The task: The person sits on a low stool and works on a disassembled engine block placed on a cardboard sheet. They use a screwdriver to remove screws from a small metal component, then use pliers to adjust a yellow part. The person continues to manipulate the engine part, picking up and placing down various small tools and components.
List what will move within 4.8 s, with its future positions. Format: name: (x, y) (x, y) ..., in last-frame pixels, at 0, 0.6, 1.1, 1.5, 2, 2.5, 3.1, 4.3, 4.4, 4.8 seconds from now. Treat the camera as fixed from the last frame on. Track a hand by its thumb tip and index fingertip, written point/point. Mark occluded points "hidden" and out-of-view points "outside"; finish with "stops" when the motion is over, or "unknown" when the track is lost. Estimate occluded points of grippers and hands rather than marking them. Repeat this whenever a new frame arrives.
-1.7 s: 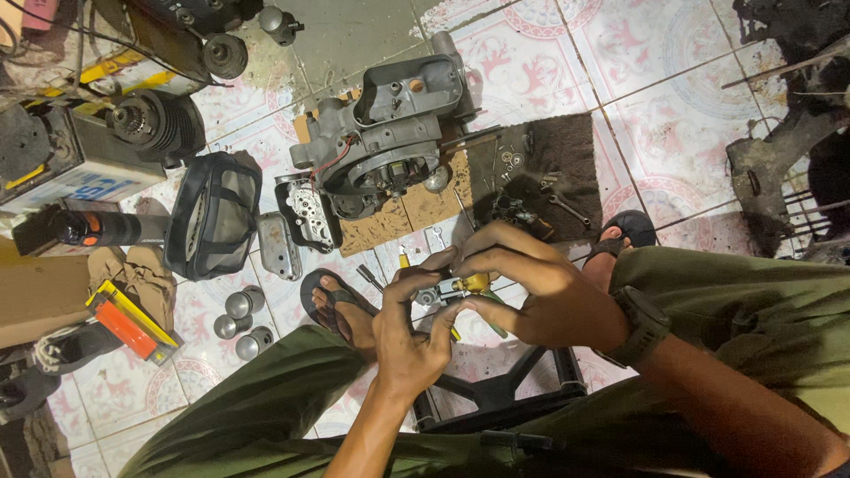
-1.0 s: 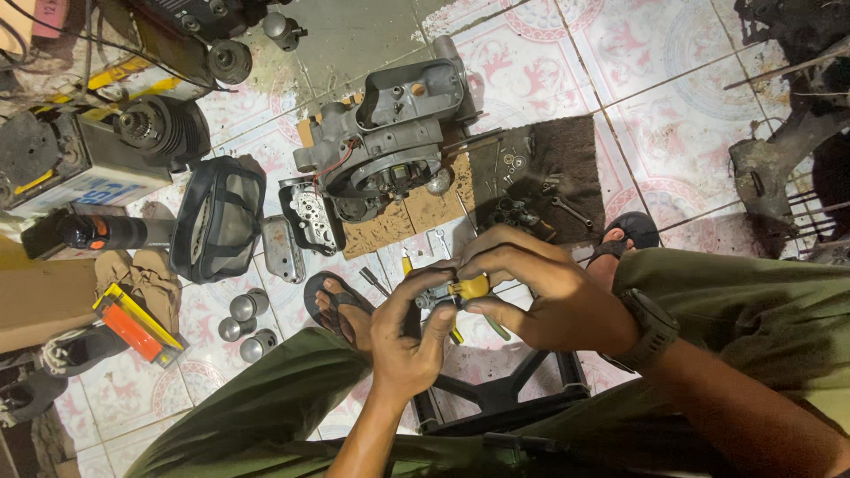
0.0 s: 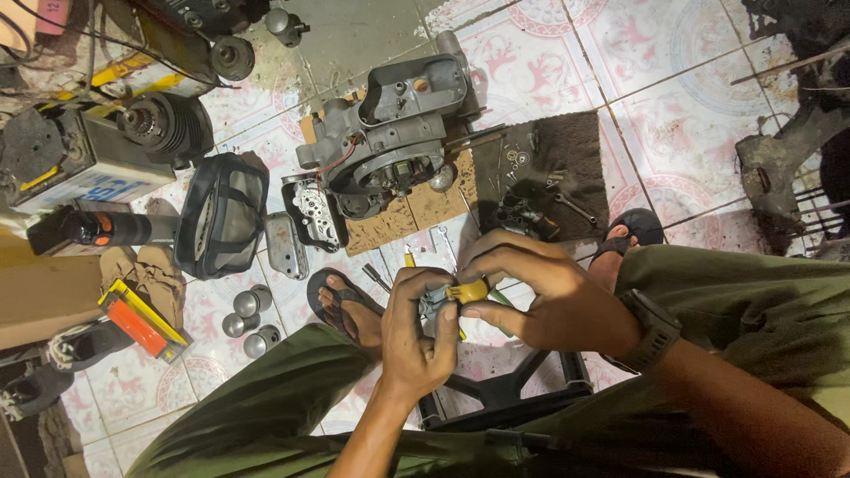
carburetor cover with yellow float: (449, 296) (446, 288) (450, 288) (448, 286) (449, 267) (455, 266) (525, 147) (588, 163) (581, 169) (537, 204)
metal carburetor body: (523, 215) (523, 215) (523, 215) (523, 215) (523, 215) (523, 215) (523, 215) (518, 216) (518, 214) (528, 243)
left hand: (448, 305)/(446, 285) (436, 295)/(444, 274) (450, 294)/(447, 270) (446, 295)/(442, 269) (451, 285)/(430, 240) (459, 283)/(426, 242) (443, 223)/(438, 207) (503, 240)/(504, 204) (503, 237)/(504, 202) (503, 271)/(494, 210)
right hand: (466, 314)/(461, 278) (473, 269)/(454, 282) (475, 286)/(458, 270) (465, 304)/(456, 273) (475, 276)/(458, 237) (478, 279)/(459, 250) (548, 155)/(556, 123) (609, 182)/(618, 156) (603, 184)/(606, 159) (551, 214)/(551, 176)

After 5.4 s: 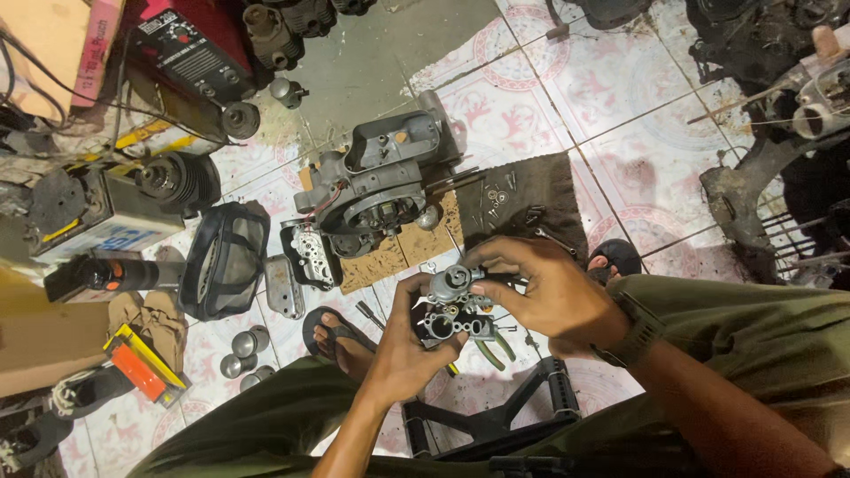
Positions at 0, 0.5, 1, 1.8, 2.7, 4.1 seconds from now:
carburetor cover with yellow float: (454, 281) (449, 288) (448, 293) (427, 283) (425, 281) (421, 322)
metal carburetor body: (453, 323) (439, 323) (437, 320) (428, 283) (429, 271) (431, 344)
left hand: (461, 334)/(437, 283) (459, 337)/(435, 269) (452, 342)/(441, 269) (435, 321)/(422, 267) (433, 316)/(419, 266) (458, 358)/(441, 298)
right hand: (476, 289)/(465, 264) (470, 300)/(461, 274) (469, 299)/(462, 280) (533, 200)/(520, 199) (503, 235)/(491, 212) (418, 324)/(428, 317)

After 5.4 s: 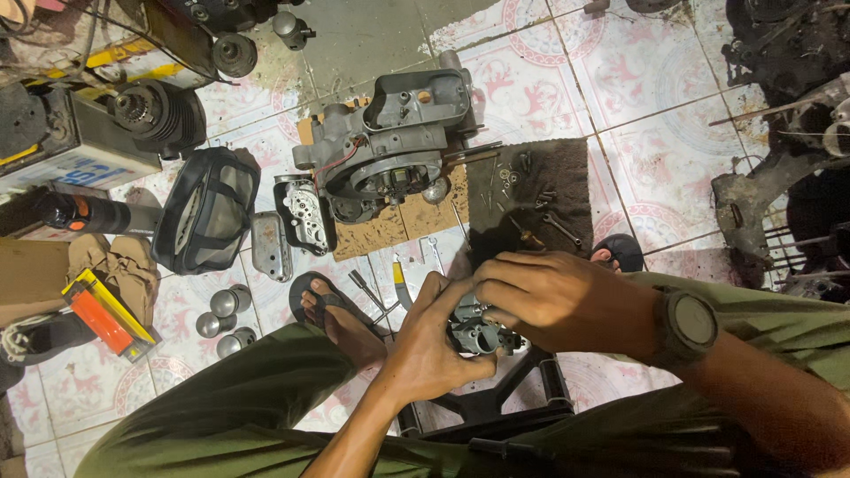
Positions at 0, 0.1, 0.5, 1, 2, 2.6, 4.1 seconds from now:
carburetor cover with yellow float: (467, 308) (467, 309) (465, 311) (468, 312) (466, 312) (470, 315) (442, 259)
metal carburetor body: (478, 337) (478, 338) (478, 339) (480, 341) (478, 341) (480, 348) (441, 286)
left hand: (492, 356)/(488, 282) (494, 357)/(488, 273) (491, 360)/(489, 279) (490, 362)/(489, 280) (490, 360)/(488, 279) (486, 370)/(479, 282) (448, 299)/(435, 247)
right hand: (483, 314)/(484, 300) (491, 311)/(499, 309) (492, 300)/(491, 310) (502, 294)/(509, 312) (495, 300)/(495, 310) (482, 328)/(499, 321) (509, 201)/(503, 192)

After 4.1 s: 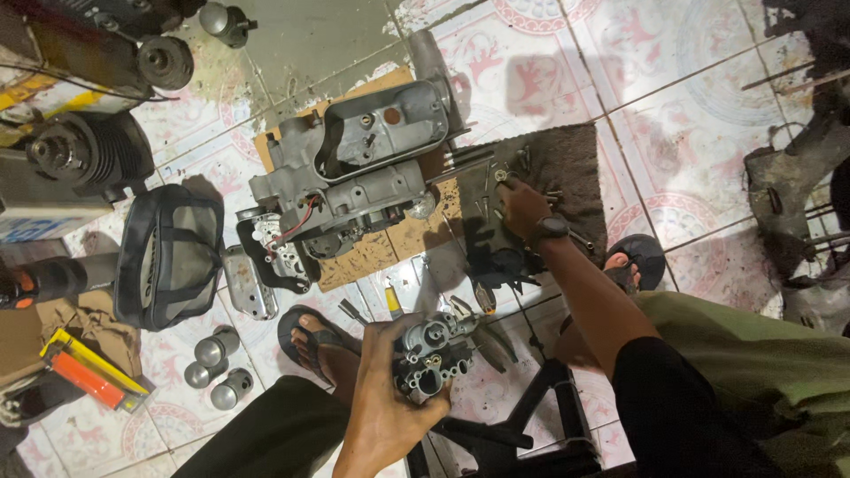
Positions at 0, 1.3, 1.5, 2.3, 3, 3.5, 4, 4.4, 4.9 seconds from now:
carburetor cover with yellow float: (432, 335) (433, 355) (434, 367) (454, 415) (467, 421) (465, 422) (466, 417) (465, 416) (471, 421)
metal carburetor body: (433, 370) (434, 397) (440, 411) (456, 464) (461, 470) stops
left hand: (443, 385)/(421, 320) (446, 415)/(425, 336) (451, 429)/(430, 344) outside/(447, 394) outside/(463, 401) outside/(464, 401) outside/(459, 402) outside/(458, 399) outside/(462, 399)
right hand: (506, 202)/(499, 191) (501, 204)/(504, 202) (483, 227)/(491, 220) (502, 445)/(495, 435) (526, 441)/(497, 410) (513, 477)/(489, 455) (524, 430)/(490, 414) (547, 419)/(495, 425) (523, 406)/(488, 404)

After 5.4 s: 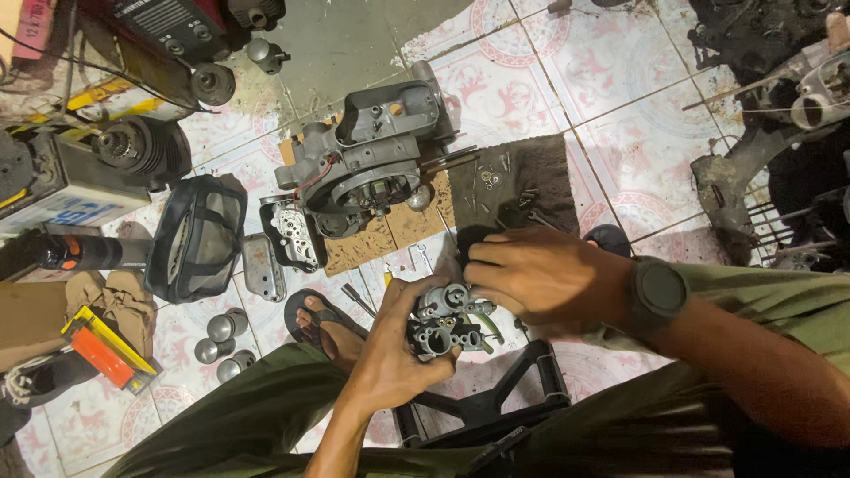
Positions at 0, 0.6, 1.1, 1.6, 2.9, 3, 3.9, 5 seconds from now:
carburetor cover with yellow float: (450, 297) (426, 282) (407, 273) (357, 261) (251, 278) (242, 286) (253, 283) (284, 281)
metal carburetor body: (445, 335) (426, 317) (413, 304) (367, 290) (273, 304) (266, 314) (277, 311) (305, 311)
long black-handled screwdriver: (448, 230) (448, 230) (448, 230) (448, 230) (448, 230) (448, 230) (448, 230) (464, 234)
left hand: (450, 356)/(444, 283) (433, 332)/(421, 269) (420, 319)/(401, 266) (383, 303)/(353, 257) (293, 315)/(247, 275) (287, 314)/(240, 278) (299, 313)/(251, 277) (324, 317)/(278, 273)
right hand: (477, 293)/(487, 288) (499, 183)/(518, 196) (514, 206)/(502, 207) (486, 266)/(482, 257) (409, 267)/(419, 258) (402, 265)/(405, 256) (400, 285)/(405, 278) (484, 281)/(472, 264)

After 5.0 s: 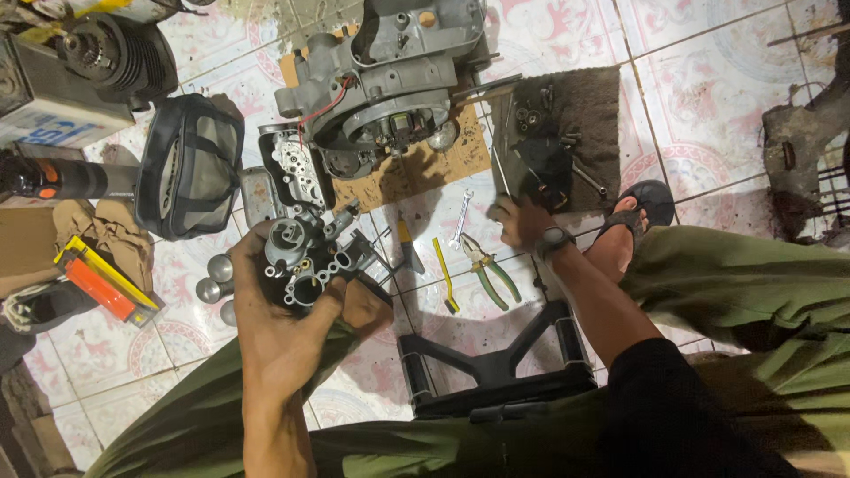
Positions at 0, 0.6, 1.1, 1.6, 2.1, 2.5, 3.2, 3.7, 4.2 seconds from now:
carburetor cover with yellow float: (290, 239) (333, 255) (430, 283) (440, 294) (443, 289) (450, 288) (451, 291) stops
metal carburetor body: (315, 275) (350, 291) (435, 327) (445, 338) (448, 334) (452, 332) stops
long black-handled screwdriver: (507, 190) (513, 182) (524, 196) (552, 231) hidden hidden hidden (642, 429) (559, 388)
left hand: (337, 283)/(282, 229) (378, 312)/(332, 247) (445, 347)/(422, 268) (452, 355)/(441, 268) (457, 352)/(444, 269) (460, 355)/(446, 269) (461, 353)/(451, 269) (463, 358)/(456, 272) (458, 360)/(458, 275)
right hand: (504, 234)/(493, 214) (507, 216)/(512, 202) (502, 167)/(511, 150) (486, 256)/(477, 240) (473, 282)/(460, 267) (472, 272)/(464, 253) (473, 287)/(479, 282) (474, 307)/(509, 282) (503, 285)/(465, 266)

